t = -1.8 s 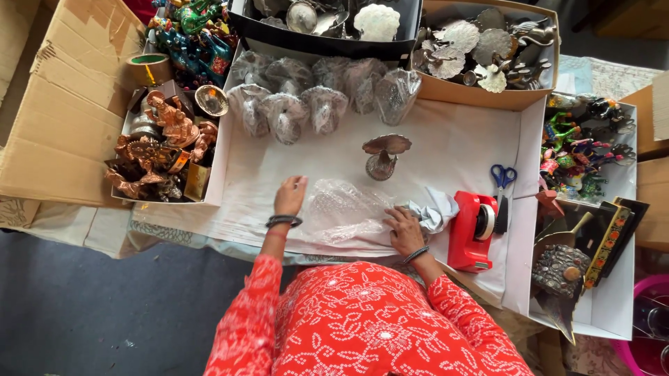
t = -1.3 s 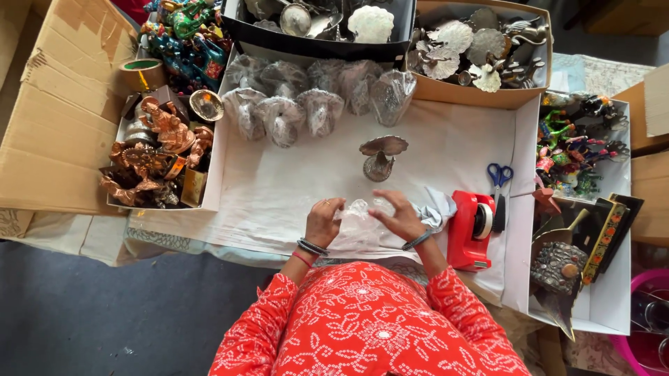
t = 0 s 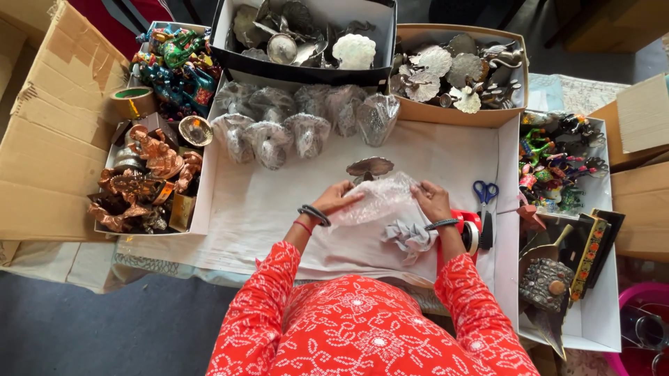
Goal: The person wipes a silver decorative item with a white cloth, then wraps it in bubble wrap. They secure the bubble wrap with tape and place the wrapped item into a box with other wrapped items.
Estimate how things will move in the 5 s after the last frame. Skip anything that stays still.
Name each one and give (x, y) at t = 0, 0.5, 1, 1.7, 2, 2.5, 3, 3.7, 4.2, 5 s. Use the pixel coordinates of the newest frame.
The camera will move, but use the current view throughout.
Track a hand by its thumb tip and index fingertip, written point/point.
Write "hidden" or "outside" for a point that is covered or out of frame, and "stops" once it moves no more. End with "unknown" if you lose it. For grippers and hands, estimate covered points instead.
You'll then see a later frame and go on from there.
bubble wrap sheet: (376, 203) (371, 165) (359, 184) (370, 184) (373, 186) (365, 176) (361, 184) (358, 191) (358, 176) (365, 175)
left hand: (362, 196)/(359, 194) (343, 149)/(351, 141) (325, 153)/(322, 152) (348, 159)/(356, 150) (353, 164)/(356, 149) (376, 185)/(368, 151) (355, 154)/(347, 145) (345, 154)/(344, 156) (358, 141)/(357, 147) (358, 129)/(347, 140)
right hand: (411, 187)/(415, 192) (410, 145)/(407, 149) (405, 154)/(408, 163) (406, 180)/(409, 181) (406, 183)/(419, 173) (372, 175)/(380, 154) (368, 167)/(380, 142) (372, 167)/(380, 142) (374, 168)/(388, 139) (408, 170)/(413, 155)

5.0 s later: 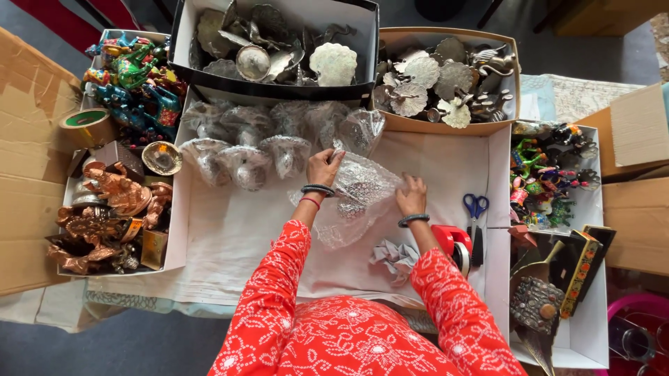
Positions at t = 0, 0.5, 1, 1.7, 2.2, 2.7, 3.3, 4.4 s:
silver decorative figurine: (355, 194) (350, 196) (358, 195) (359, 204) (359, 193) (358, 197) (350, 204) (345, 210)
bubble wrap sheet: (353, 197) (351, 199) (353, 203) (359, 204) (359, 191) (358, 195) (350, 204) (346, 210)
left hand: (345, 151)/(334, 161) (335, 152)/(325, 152) (365, 214)/(355, 163) (351, 229)/(353, 188) (347, 212)/(345, 175) (347, 208)/(346, 187) (342, 221)/(348, 213) (334, 227)/(336, 228)
right hand: (399, 188)/(403, 173) (352, 198)/(353, 174) (350, 208)/(364, 165) (347, 228)/(380, 185) (353, 214)/(388, 174) (357, 214)/(370, 180) (351, 231)/(363, 200) (379, 235)/(377, 233)

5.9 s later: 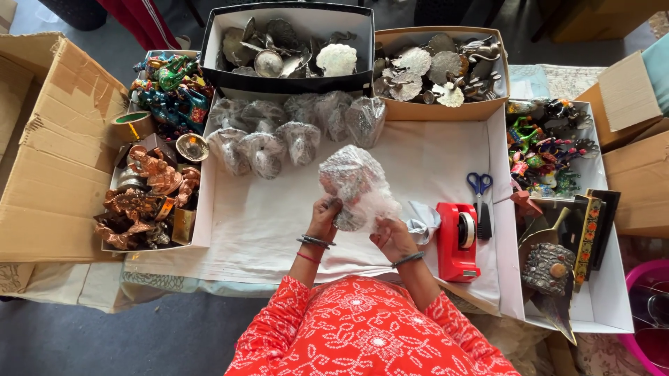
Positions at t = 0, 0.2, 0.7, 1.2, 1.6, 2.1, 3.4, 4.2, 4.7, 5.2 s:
silver decorative figurine: (350, 189) (364, 200) (351, 190) (350, 184) (353, 182) (353, 187) (396, 188) (408, 185) stops
bubble wrap sheet: (358, 189) (368, 196) (354, 188) (354, 182) (360, 185) (358, 189) (389, 188) (402, 183) (393, 183) (397, 188)
left hand: (338, 202)/(338, 204) (350, 211)/(354, 209) (340, 202)/(345, 200) (341, 198)/(344, 193) (345, 198)/(350, 188) (342, 201)/(347, 193) (341, 202)/(343, 201) (356, 205)/(358, 200) (361, 210)/(361, 212) (324, 219)/(315, 202)
right hand: (379, 218)/(379, 211) (380, 198)/(369, 193) (387, 220)/(387, 218) (373, 228)/(375, 233) (354, 238)/(354, 238) (365, 243)/(370, 237) (406, 186)/(393, 171) (426, 183)/(413, 166) (424, 186)/(414, 172) (424, 188)/(415, 173)

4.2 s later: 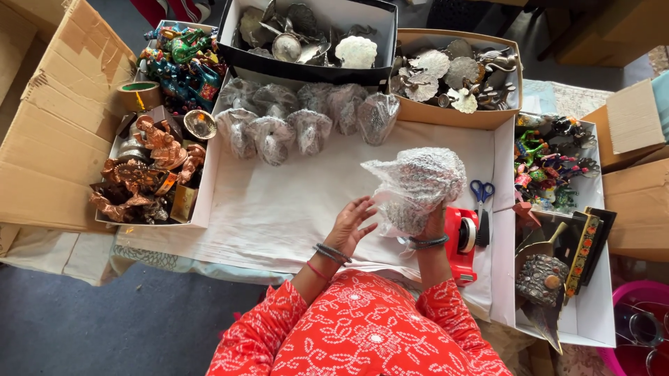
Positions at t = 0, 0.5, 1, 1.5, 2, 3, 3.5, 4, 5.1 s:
silver decorative figurine: (418, 190) (414, 190) (415, 193) (400, 199) (398, 195) (413, 204) (403, 206) (396, 210) (400, 217)
bubble wrap sheet: (413, 188) (402, 187) (406, 192) (387, 193) (393, 193) (407, 201) (398, 201) (390, 207) (401, 216)
left hand: (364, 205)/(367, 200) (367, 210)/(366, 212) (334, 217)/(328, 198) (366, 217)/(370, 206) (346, 207)/(364, 198) (327, 202)/(331, 201) (367, 229)/(365, 207) (360, 227)/(363, 212) (391, 231)/(369, 182)
right hand: (438, 191)/(425, 172) (434, 193)/(424, 178) (434, 195)/(426, 179) (417, 204)/(417, 197) (411, 203)/(404, 189) (425, 218)/(420, 198) (409, 219)/(412, 201) (410, 221)/(399, 201) (411, 226)/(398, 204)

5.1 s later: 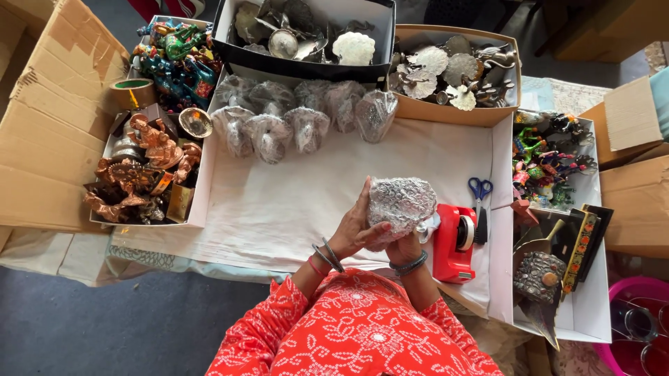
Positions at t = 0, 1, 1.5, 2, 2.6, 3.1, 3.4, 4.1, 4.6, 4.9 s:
silver decorative figurine: (397, 210) (350, 201) (347, 202) (364, 179) (377, 187) (373, 176) (364, 188) (361, 192) stops
bubble wrap sheet: (398, 209) (349, 200) (346, 200) (364, 178) (377, 185) (373, 175) (365, 188) (359, 193) stops
left hand: (388, 224)/(366, 175) (325, 192)/(356, 187) (329, 192)/(357, 189) (348, 175)/(355, 185) (369, 180)/(379, 186) (355, 176)/(360, 165) (349, 190)/(354, 180) (345, 202)/(352, 179) (344, 193)/(354, 190) (345, 194)/(349, 180)
right hand: (408, 219)/(395, 197) (398, 208)/(398, 193) (371, 210)/(365, 199) (388, 189)/(401, 170) (394, 183)/(389, 175) (385, 191)/(385, 184) (386, 206)/(389, 197) (361, 212)/(363, 201) (361, 209)/(364, 200) (355, 211)/(347, 193)

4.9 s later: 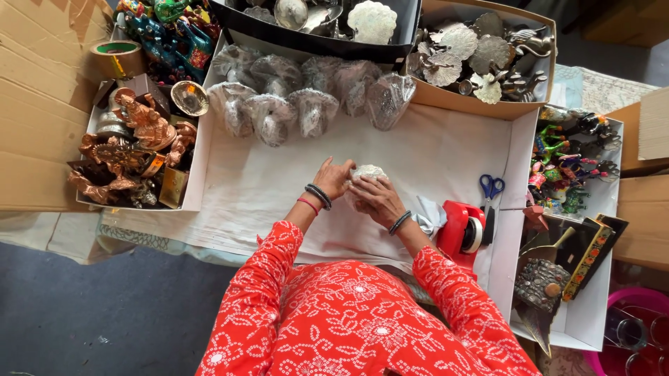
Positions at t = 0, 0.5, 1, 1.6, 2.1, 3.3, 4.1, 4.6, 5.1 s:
silver decorative figurine: (366, 184) (364, 185) (364, 186) (367, 185) (363, 187) (360, 185) (356, 194) stops
bubble wrap sheet: (364, 183) (354, 183) (359, 186) (361, 185) (360, 188) (360, 188) (356, 195) stops
left hand: (348, 182)/(354, 167) (326, 184)/(319, 171) (339, 174)/(338, 174) (344, 173)/(338, 173) (342, 185)/(344, 178) (354, 185)/(357, 179) (341, 193)/(346, 183) stops
right hand: (358, 203)/(352, 185) (360, 197)/(355, 182) (357, 199)/(353, 184) (356, 198)/(353, 183) (356, 199)/(353, 186) (357, 198)/(364, 168) (372, 161)/(370, 156) (351, 168)/(352, 166) (357, 171)/(355, 170)

